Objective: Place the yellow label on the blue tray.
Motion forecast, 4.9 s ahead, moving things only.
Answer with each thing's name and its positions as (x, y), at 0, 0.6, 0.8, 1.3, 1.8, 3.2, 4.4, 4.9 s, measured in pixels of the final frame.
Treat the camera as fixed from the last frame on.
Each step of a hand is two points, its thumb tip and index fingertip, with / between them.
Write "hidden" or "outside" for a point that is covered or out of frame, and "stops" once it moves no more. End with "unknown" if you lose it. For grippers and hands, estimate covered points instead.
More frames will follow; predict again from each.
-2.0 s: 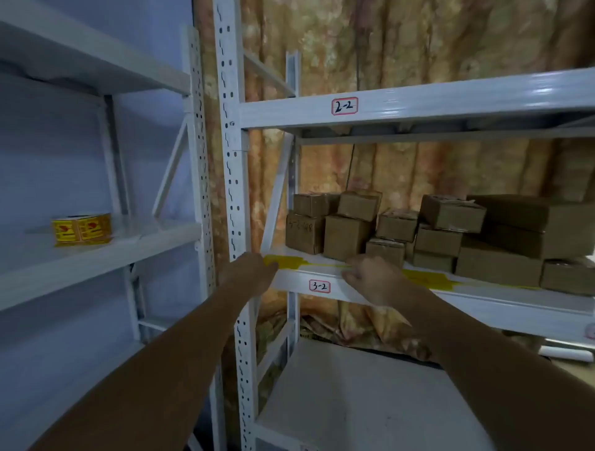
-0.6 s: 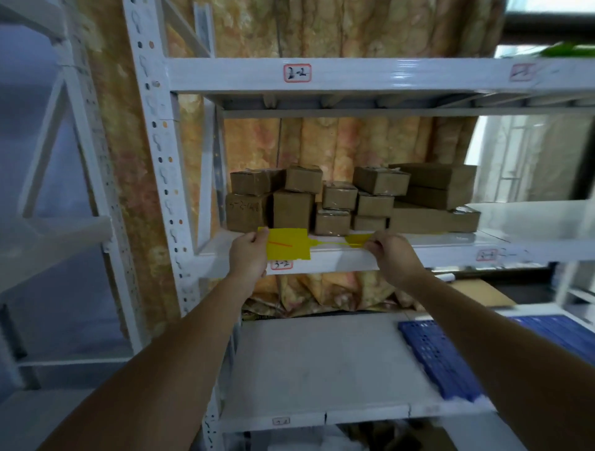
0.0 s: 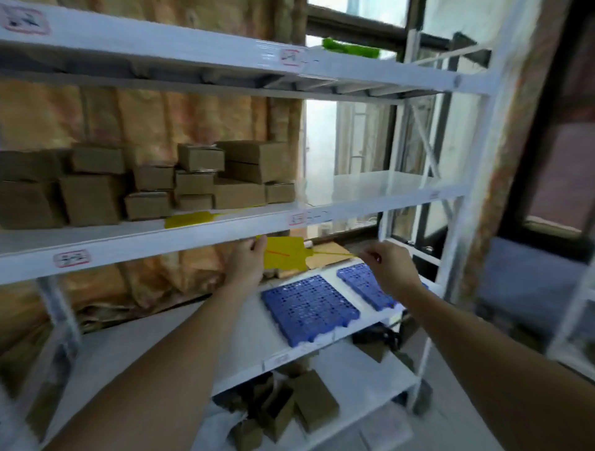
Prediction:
yellow tag label marked 1: (284, 253) (379, 272) (381, 267) (393, 266) (397, 273) (383, 292) stops
left hand: (263, 236)/(264, 257) (355, 257)/(353, 266) (360, 254)/(357, 259) (371, 259)/(371, 262) (379, 270)/(376, 278) (385, 303)/(363, 290) (383, 270)/(366, 267) (369, 267)/(348, 261)
right hand: (361, 253)/(364, 260) (443, 281)/(447, 288) (442, 275)/(446, 282) (450, 272)/(450, 275) (442, 268)/(442, 272) (413, 282)/(413, 284) (396, 265)/(390, 259) (374, 265)/(362, 255)

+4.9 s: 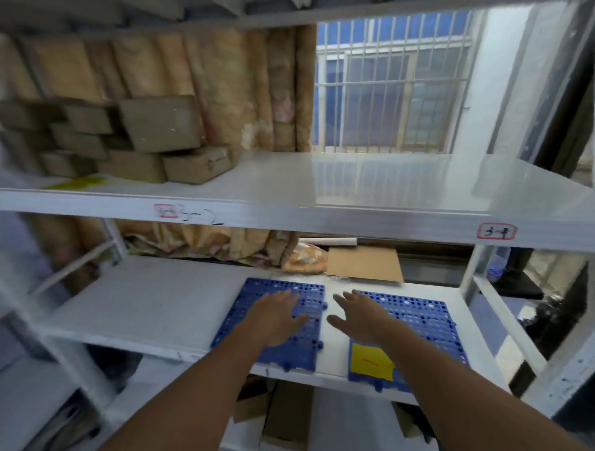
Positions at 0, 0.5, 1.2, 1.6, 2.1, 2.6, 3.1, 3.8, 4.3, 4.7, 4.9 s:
yellow tag label marked 2: (74, 184) (74, 184) (74, 184) (74, 184) (74, 184) (72, 185) (85, 218) (183, 308) (206, 338) (223, 332) (230, 335)
left hand: (308, 313)/(297, 290) (113, 320)/(106, 295) outside outside (48, 179)/(47, 194) (45, 184)/(52, 189) (55, 208)/(35, 232) (163, 295)/(148, 315) (184, 329)/(186, 327) (208, 343)/(209, 320) (212, 348)/(216, 323)
right hand: (329, 315)/(336, 290) (135, 318)/(155, 284) outside/(7, 246) (45, 202)/(62, 183) (120, 185)/(134, 187) (124, 191)/(126, 199) (144, 228)/(147, 233) (236, 333)/(238, 347) (263, 353)/(267, 362) (284, 350)/(283, 347) (290, 353)/(287, 348)

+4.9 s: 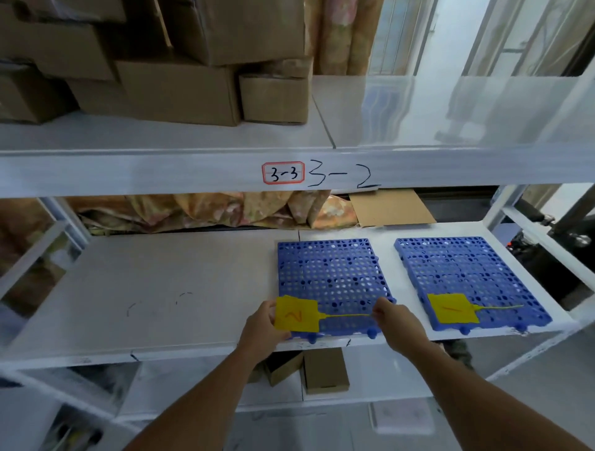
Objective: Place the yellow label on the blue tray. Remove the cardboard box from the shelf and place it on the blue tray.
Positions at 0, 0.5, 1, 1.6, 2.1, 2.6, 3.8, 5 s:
left hand: (290, 336)/(279, 305) (300, 338)/(282, 311) (303, 336)/(282, 309) (273, 266)/(250, 236) (69, 293)/(37, 261) outside outside outside
right hand: (385, 321)/(381, 316) (373, 315)/(372, 312) (368, 311)/(370, 303) (288, 264)/(293, 229) (114, 292)/(126, 239) outside outside outside

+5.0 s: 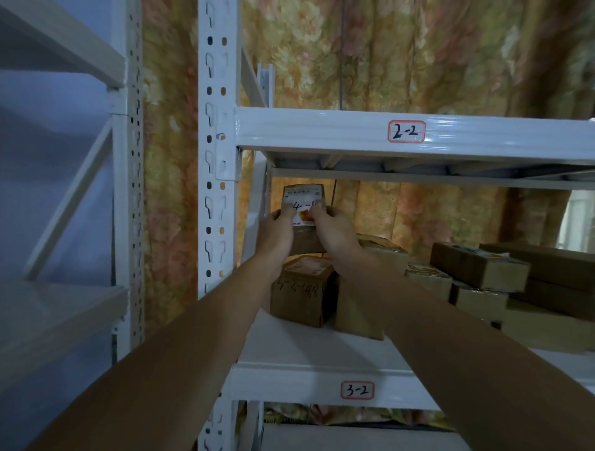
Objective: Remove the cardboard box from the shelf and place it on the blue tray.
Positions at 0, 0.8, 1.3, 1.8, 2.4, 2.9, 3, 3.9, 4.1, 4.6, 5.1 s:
small cardboard box with orange-marked label: (303, 214) (436, 261) outside outside outside outside outside outside outside outside outside
left hand: (293, 206)/(302, 216) (428, 251)/(425, 244) outside outside outside outside outside outside outside outside outside
right hand: (308, 205)/(307, 211) (461, 260)/(442, 253) outside outside outside outside outside outside outside outside outside

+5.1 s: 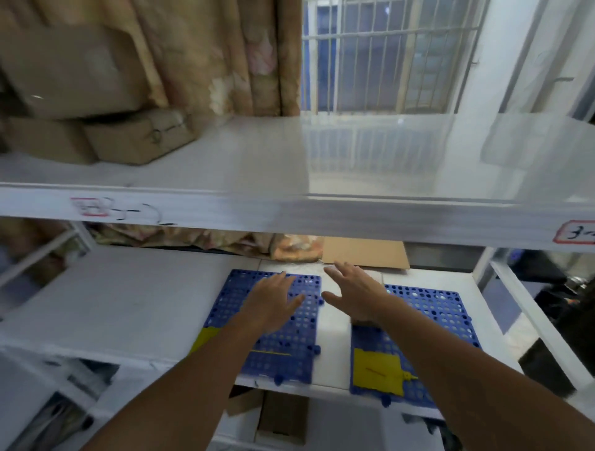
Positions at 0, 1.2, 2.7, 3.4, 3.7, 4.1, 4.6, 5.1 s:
left hand: (303, 293)/(291, 271) outside outside outside outside outside outside outside
right hand: (323, 290)/(327, 263) outside outside outside outside outside outside outside

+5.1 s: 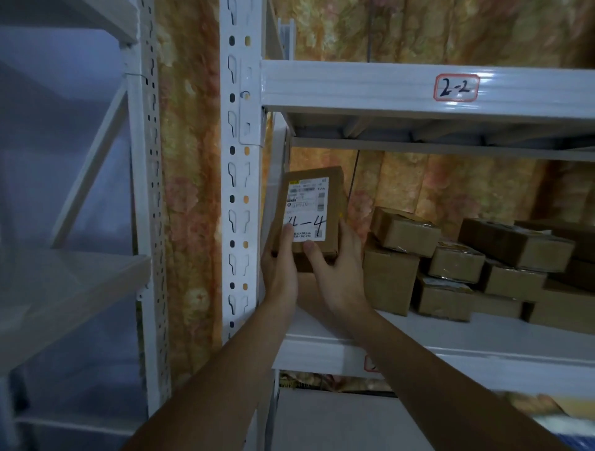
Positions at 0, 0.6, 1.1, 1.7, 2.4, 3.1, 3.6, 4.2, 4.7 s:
larger cardboard box with white 4-4 label: (310, 216) (425, 217) outside outside outside outside outside outside outside
left hand: (294, 223)/(291, 222) (398, 232)/(399, 229) outside outside outside outside outside outside outside
right hand: (308, 238)/(334, 212) (430, 246)/(472, 209) outside outside outside outside outside outside outside

